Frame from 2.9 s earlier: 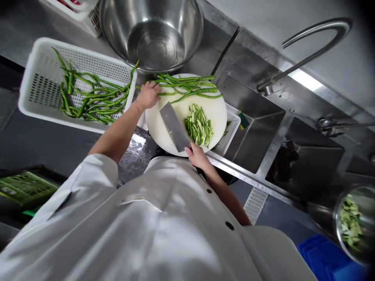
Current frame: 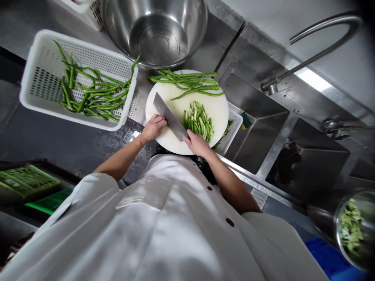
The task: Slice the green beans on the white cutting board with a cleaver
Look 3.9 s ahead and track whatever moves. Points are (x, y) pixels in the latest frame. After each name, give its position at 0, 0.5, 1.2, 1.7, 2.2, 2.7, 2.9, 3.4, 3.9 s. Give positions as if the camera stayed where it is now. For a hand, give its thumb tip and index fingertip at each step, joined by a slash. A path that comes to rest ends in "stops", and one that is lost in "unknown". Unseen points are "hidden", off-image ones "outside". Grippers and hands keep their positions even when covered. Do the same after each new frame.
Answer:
steel cleaver: (171, 118) (188, 128) (199, 132) (197, 138) (187, 131) (193, 137) (184, 126) (186, 130) (187, 130)
long green bean: (187, 92) (187, 90) (164, 117) (172, 122) (169, 118) (170, 122) (170, 121) (167, 121) (166, 120)
left hand: (164, 123)/(166, 125) (183, 96)/(183, 93) (159, 116)/(161, 113) (176, 129)/(178, 128) (173, 125)/(177, 126) (176, 128)/(180, 129) (175, 128)/(180, 129) (173, 127)/(178, 128) (173, 126)/(176, 129)
right hand: (186, 140)/(186, 137) (195, 149)/(194, 148) (208, 154)/(208, 151) (212, 164)/(213, 160) (200, 154)/(201, 148) (203, 157)/(203, 154) (197, 151)/(199, 145) (199, 151)/(200, 146) (196, 147)/(197, 144)

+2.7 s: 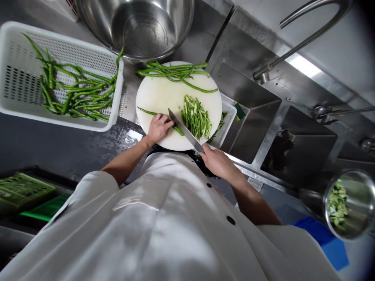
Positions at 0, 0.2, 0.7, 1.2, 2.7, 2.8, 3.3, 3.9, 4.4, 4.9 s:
steel cleaver: (186, 132) (177, 121) (179, 125) (180, 126) (171, 123) (176, 128) (179, 121) (170, 123) (172, 121) (171, 129)
left hand: (169, 124)/(173, 125) (168, 124)/(173, 125) (166, 123)/(171, 124) (166, 123)/(169, 125) (162, 124)/(166, 124) (162, 124)/(166, 124) (159, 121)/(163, 120) (161, 124)/(165, 125) stops
right hand: (198, 152)/(198, 148) (192, 146)/(194, 140) (194, 146)/(195, 141) (191, 142)/(191, 138) (188, 144)/(189, 138) (189, 145)/(190, 140) (192, 143)/(193, 137) (186, 146)/(188, 140) (185, 143)/(187, 137) (186, 148)/(187, 144)

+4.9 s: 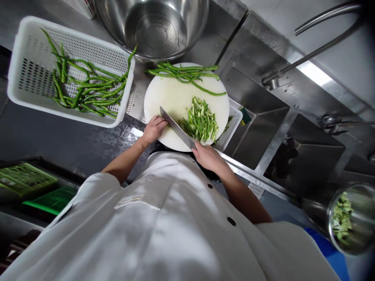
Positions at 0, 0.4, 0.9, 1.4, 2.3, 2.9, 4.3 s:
steel cleaver: (178, 130) (177, 127) (179, 126) (193, 123) (192, 130) (187, 128) (182, 123)
long green bean: hidden hidden hidden hidden (168, 122) (167, 124) (165, 114)
left hand: (166, 125)/(169, 126) (165, 124)/(167, 126) (158, 105)/(161, 105) unknown
right hand: (191, 149)/(192, 145) (193, 146)/(194, 143) (189, 147)/(189, 144) (201, 144)/(199, 145) (205, 153)/(205, 149) (197, 153)/(198, 148) (193, 145)/(193, 141)

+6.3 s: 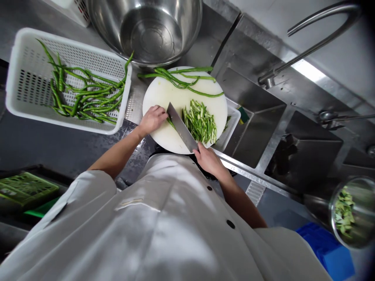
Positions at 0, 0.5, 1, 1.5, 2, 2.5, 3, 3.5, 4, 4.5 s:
steel cleaver: (182, 129) (175, 120) (175, 118) (171, 118) (185, 129) (191, 126) (189, 132) (191, 134) stops
long green bean: (168, 118) (170, 123) (170, 122) (168, 125) hidden hidden hidden hidden hidden hidden
long green bean: (153, 75) (153, 75) (153, 75) (153, 75) (159, 87) (165, 101) (166, 128) (167, 123) (170, 121) (170, 124)
left hand: (165, 116)/(167, 118) (168, 121)/(171, 124) (166, 122)/(170, 123) (164, 124)/(167, 126) unknown
right hand: (194, 150)/(196, 145) (190, 144)/(191, 140) (187, 139)/(189, 135) (186, 142)/(187, 138) (194, 149)/(193, 150) (200, 147)/(199, 146) (203, 153)/(202, 148) (203, 156)/(203, 153) stops

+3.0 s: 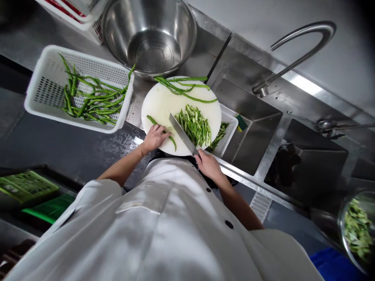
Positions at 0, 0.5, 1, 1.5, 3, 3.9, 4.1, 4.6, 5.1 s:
steel cleaver: (184, 135) (186, 137) (185, 138) (188, 137) (182, 136) (176, 129) (181, 136) (173, 130) (183, 136)
long green bean: (163, 131) (164, 127) (167, 125) (167, 128) (160, 121) (164, 126) (164, 129) (162, 128) (164, 130)
left hand: (166, 136)/(170, 134) (166, 132)/(170, 131) (169, 132)/(173, 133) (168, 133)/(173, 136) (167, 132)/(172, 133) (161, 125)/(164, 126) (162, 130)/(166, 130) (159, 126)/(162, 126) (162, 129)/(166, 129)
right hand: (196, 156)/(197, 152) (197, 159)/(198, 156) (197, 160)/(197, 158) (198, 159)/(197, 158) (192, 154)/(194, 149) (189, 149)/(191, 146) (194, 157)/(196, 151) (184, 149)/(186, 146) (196, 157)/(199, 152)

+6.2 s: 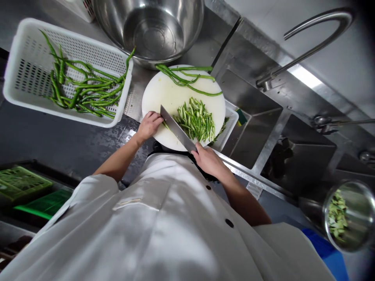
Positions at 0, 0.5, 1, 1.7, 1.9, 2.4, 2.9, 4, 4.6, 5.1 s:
steel cleaver: (178, 130) (175, 126) (174, 122) (171, 129) (177, 127) (193, 122) (186, 133) (251, 127) (211, 141) (242, 114)
pile of sliced green beans: (196, 120) (196, 120) (196, 120) (196, 120) (196, 120) (196, 120) (196, 120) (237, 118) (255, 132) (255, 132)
long green bean: hidden hidden hidden hidden (172, 72) (166, 75) (148, 84) (155, 83) stops
long green bean: hidden hidden hidden hidden hidden hidden (165, 78) (165, 78) (174, 67) (159, 69)
left hand: (161, 121)/(165, 122) (158, 120)/(161, 121) (155, 118)/(159, 117) (157, 93)/(161, 93) (174, 81)/(176, 79) (177, 87)/(177, 86) (168, 91)/(165, 89) (218, 93)/(217, 93) (205, 84)/(198, 80) (188, 80)/(188, 78)
right hand: (193, 151)/(194, 146) (189, 148)/(191, 142) (186, 145)/(188, 140) (185, 149)/(184, 149) (187, 147)/(186, 147) (200, 144)/(199, 143) (197, 154)/(195, 152) (248, 149)/(248, 156) (220, 161)/(217, 164) (240, 130)/(235, 129)

